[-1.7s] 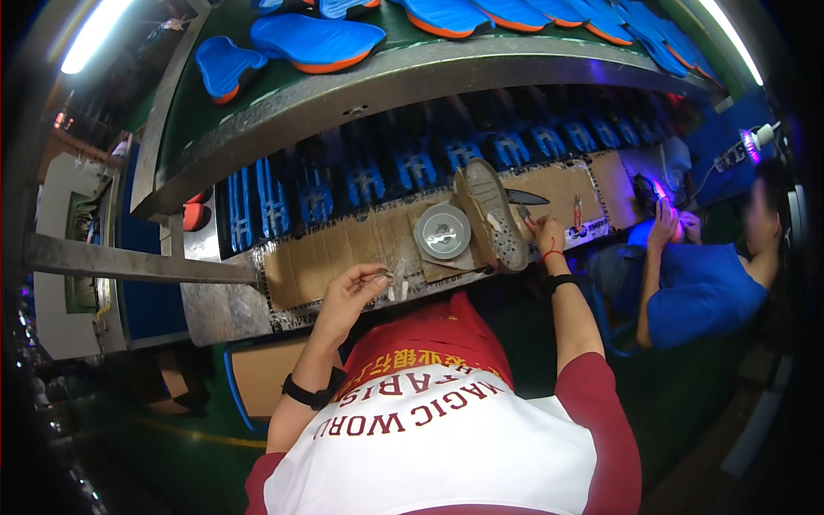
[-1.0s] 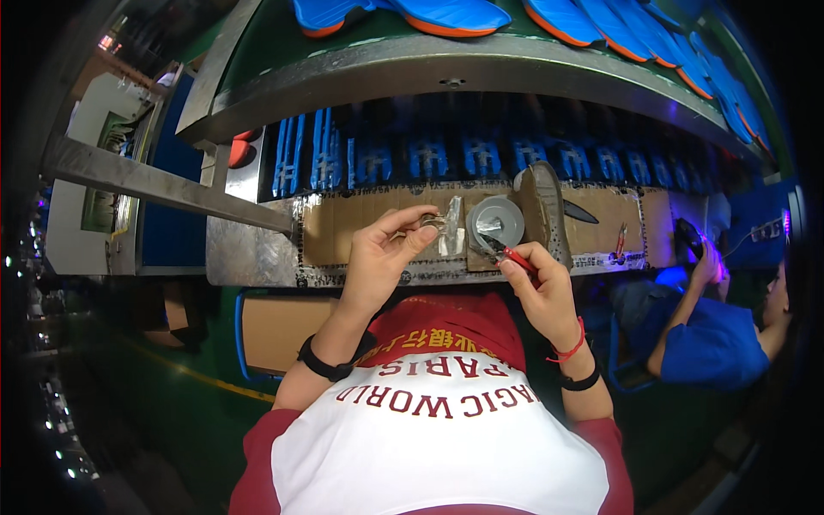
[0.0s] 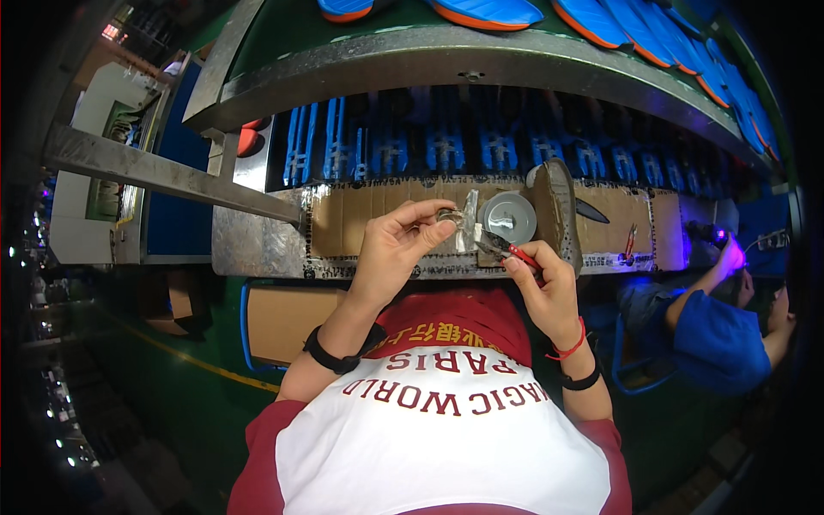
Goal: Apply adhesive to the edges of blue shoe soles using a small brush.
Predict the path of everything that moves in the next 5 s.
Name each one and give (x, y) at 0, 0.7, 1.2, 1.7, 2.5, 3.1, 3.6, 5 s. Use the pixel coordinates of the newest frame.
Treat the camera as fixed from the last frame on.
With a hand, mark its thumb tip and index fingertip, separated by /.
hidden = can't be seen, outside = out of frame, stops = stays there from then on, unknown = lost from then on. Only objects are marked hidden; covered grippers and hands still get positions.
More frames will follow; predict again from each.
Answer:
metal clip brush with white pad: (466, 223) (463, 224) (462, 225) (465, 234) (459, 226) (459, 229) (460, 236) (454, 251)
left hand: (449, 227)/(451, 207) (446, 227)/(450, 209) (443, 227)/(448, 208) (444, 233)/(451, 213) (441, 227)/(447, 210) (438, 228)/(450, 213) (436, 237)/(450, 220) (432, 274)/(445, 268)

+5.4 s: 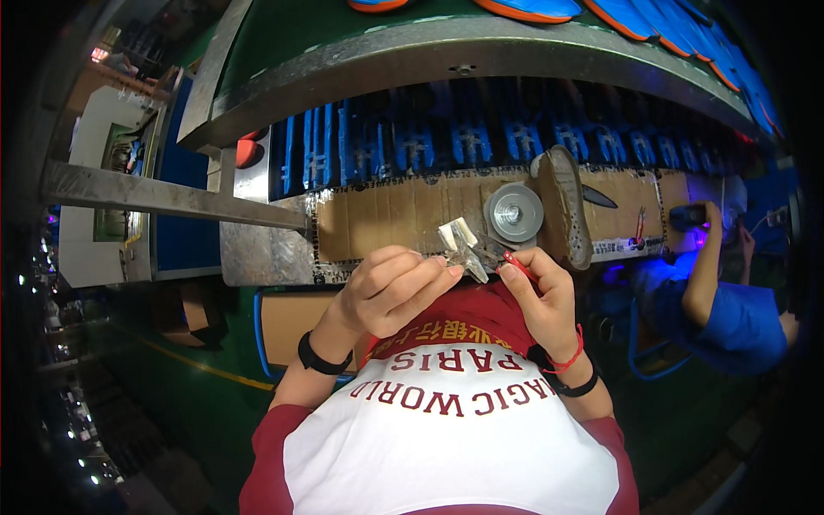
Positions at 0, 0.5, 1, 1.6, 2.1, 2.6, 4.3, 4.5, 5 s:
metal clip brush with white pad: (462, 251) (465, 255) (468, 251) (439, 251) (435, 250) (456, 247) (445, 243) stops
red-handled snips: (505, 259) (518, 250) (520, 240) (570, 7) (550, 2) (577, 10) (496, 251) stops
left hand: (440, 275)/(456, 270) (443, 279)/(459, 275) (444, 277)/(456, 267) (415, 276)/(425, 262) (413, 280)/(424, 261) (431, 273)/(443, 255) (426, 273)/(435, 268) stops
right hand: (505, 269)/(503, 270) (517, 262)/(514, 264) (518, 250)/(519, 253) (579, 12)/(588, 15) (567, 15)/(568, 10) (593, 20)/(590, 14) (497, 267)/(503, 247) stops

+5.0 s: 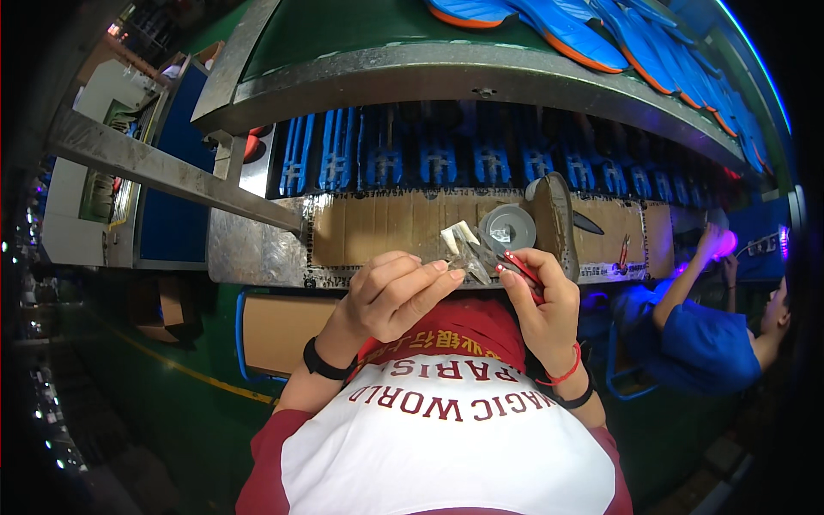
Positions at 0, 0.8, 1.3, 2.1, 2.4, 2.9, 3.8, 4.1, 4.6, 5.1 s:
metal clip brush with white pad: (463, 252) (458, 248) (460, 253) (464, 263) (464, 261) (463, 265) (421, 234) (412, 249) (424, 245) (459, 260)
red-handled snips: (506, 259) (504, 258) (502, 260) (505, 253) (503, 259) (503, 260) (619, 208) (571, 243) (557, 249) (524, 271)
left hand: (442, 278)/(456, 272) (440, 278)/(453, 269) (441, 279)/(449, 269) (443, 287)/(454, 279) (442, 285)/(452, 276) (440, 284)/(449, 279) (413, 250)/(412, 223) (400, 254)/(405, 237) (407, 255)/(417, 235) (436, 275)/(449, 269)
right hand: (504, 276)/(514, 258) (503, 273)/(512, 256) (502, 275)/(511, 257) (504, 269)/(516, 249) (503, 277)/(517, 258) (497, 280)/(512, 258) (612, 220)/(620, 213) (572, 250)/(579, 253) (556, 249)/(559, 253) (531, 284)/(538, 267)

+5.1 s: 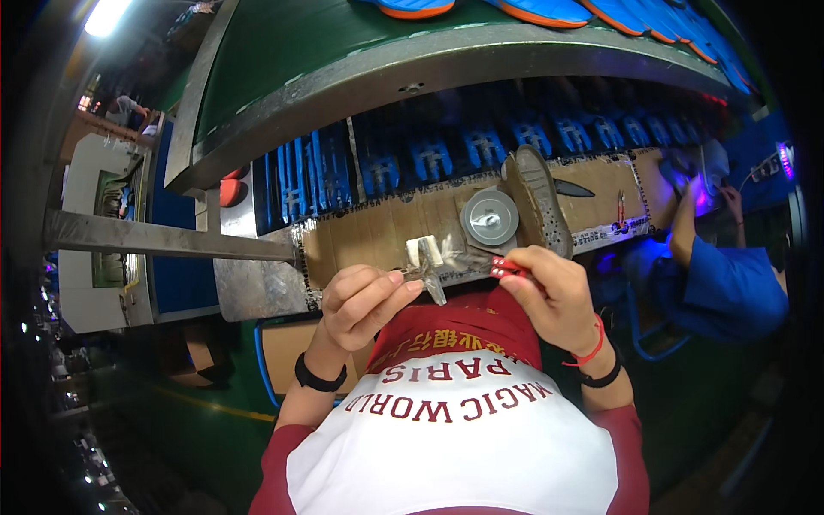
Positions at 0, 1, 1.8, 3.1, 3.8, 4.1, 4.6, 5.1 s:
metal clip brush with white pad: (426, 267) (420, 265) (415, 255) (408, 255) (381, 239) (381, 237) (386, 228) (385, 223)
red-handled snips: (497, 265) (458, 268) (454, 261) (461, 232) (458, 237) (448, 228) (443, 247) (432, 247)
small white pad scrap: hidden (422, 243) (417, 235) (417, 205) (416, 211) (406, 207) (403, 221) (401, 222)
left hand: (408, 286)/(413, 279) (404, 286)/(405, 276) (402, 277)/(402, 266) (389, 265)/(392, 260) (380, 254)/(359, 232) (383, 255)/(366, 228) (377, 253)/(371, 225) (375, 244)/(367, 220)
right hand: (508, 277)/(512, 257) (470, 282)/(479, 265) (469, 280)/(479, 262) (470, 248)/(476, 232) (466, 253)/(473, 237) (456, 246)/(462, 231) (456, 261)/(468, 243) (449, 263)/(459, 244)

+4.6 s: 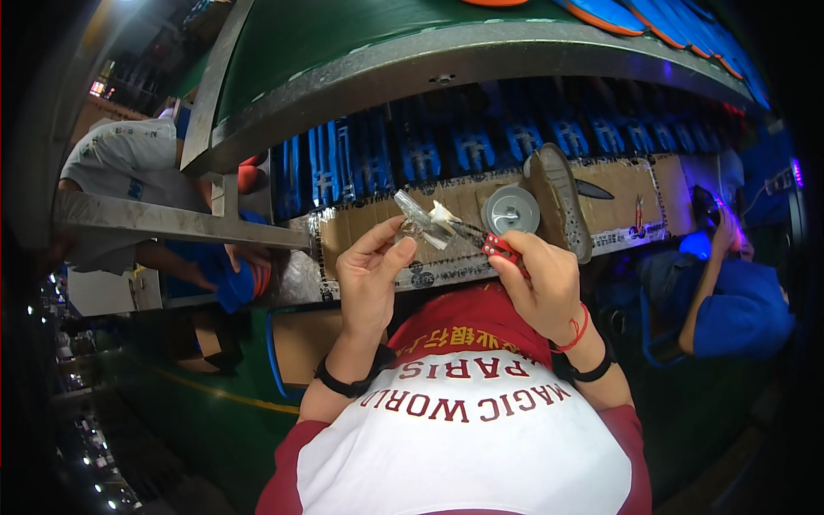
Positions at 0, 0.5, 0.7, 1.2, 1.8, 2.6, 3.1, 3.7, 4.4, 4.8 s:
metal clip brush with white pad: (420, 220) (417, 216) (429, 221) (432, 223) (431, 220) (492, 249) (507, 259) (502, 262) (403, 292) (403, 293)
red-handled snips: (487, 242) (476, 242) (471, 226) (481, 220) (484, 251) (588, 213) (584, 206) (592, 213) stops
small white pad scrap: (440, 214) (437, 215) (427, 201) (436, 194) (445, 226) (579, 200) (557, 200) (557, 200) hidden hidden
blue perforated shoe sole: hidden hidden hidden (236, 272) (236, 272) (236, 272) (236, 272) (236, 272) (236, 272) (239, 252)
stack of blue and orange soles: hidden hidden hidden (256, 270) (256, 270) (256, 270) (256, 270) (256, 270) (256, 270) (258, 241)
left hand: (409, 246)/(403, 216) (406, 236)/(399, 211) (420, 241)/(413, 215) (417, 244)/(411, 218) (421, 238)/(415, 215) (480, 263)/(476, 240) (499, 273)/(489, 250) (491, 276)/(481, 254) (399, 299)/(394, 288) (251, 287)/(265, 288)
right hand: (493, 257)/(506, 240) (484, 259)/(496, 241) (477, 242)/(489, 225) (483, 235)/(495, 218) (489, 264)/(498, 248) (592, 218)/(592, 217) (584, 213)/(588, 210) (603, 201)/(606, 199) (418, 302)/(414, 298) (411, 290)/(408, 287)

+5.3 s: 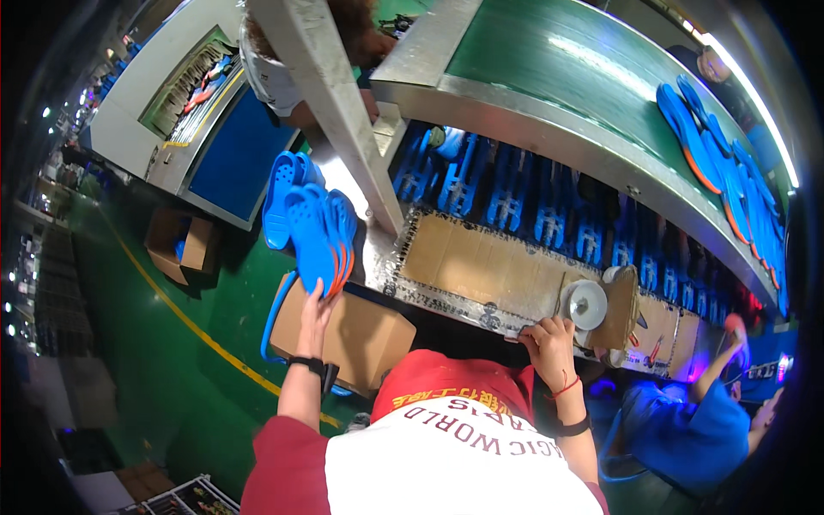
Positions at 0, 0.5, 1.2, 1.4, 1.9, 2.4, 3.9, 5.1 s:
metal clip brush with white pad: (515, 339) (562, 340) (571, 302) (572, 301) (579, 302) (573, 313) (584, 316) (527, 313)
blue perforated shoe sole: (310, 239) (460, 270) (522, 268) (527, 268) (541, 243) (593, 228) (618, 227) (283, 200)
stack of blue and orange soles: (336, 241) (496, 276) (550, 277) (557, 274) stops
left hand: (318, 280)/(323, 277) (444, 318)/(442, 304) (495, 307)/(479, 288) (489, 305)/(485, 293) (519, 305)/(508, 265) (549, 297)/(541, 257) (570, 293)/(563, 253) (267, 229)/(269, 236)
right hand: (525, 339)/(528, 337) (569, 346)/(572, 346) (577, 307)/(580, 308) (576, 306)/(580, 305) (583, 310)/(586, 310) (584, 324)/(590, 318) (601, 324)/(604, 319) (544, 313)/(544, 311)

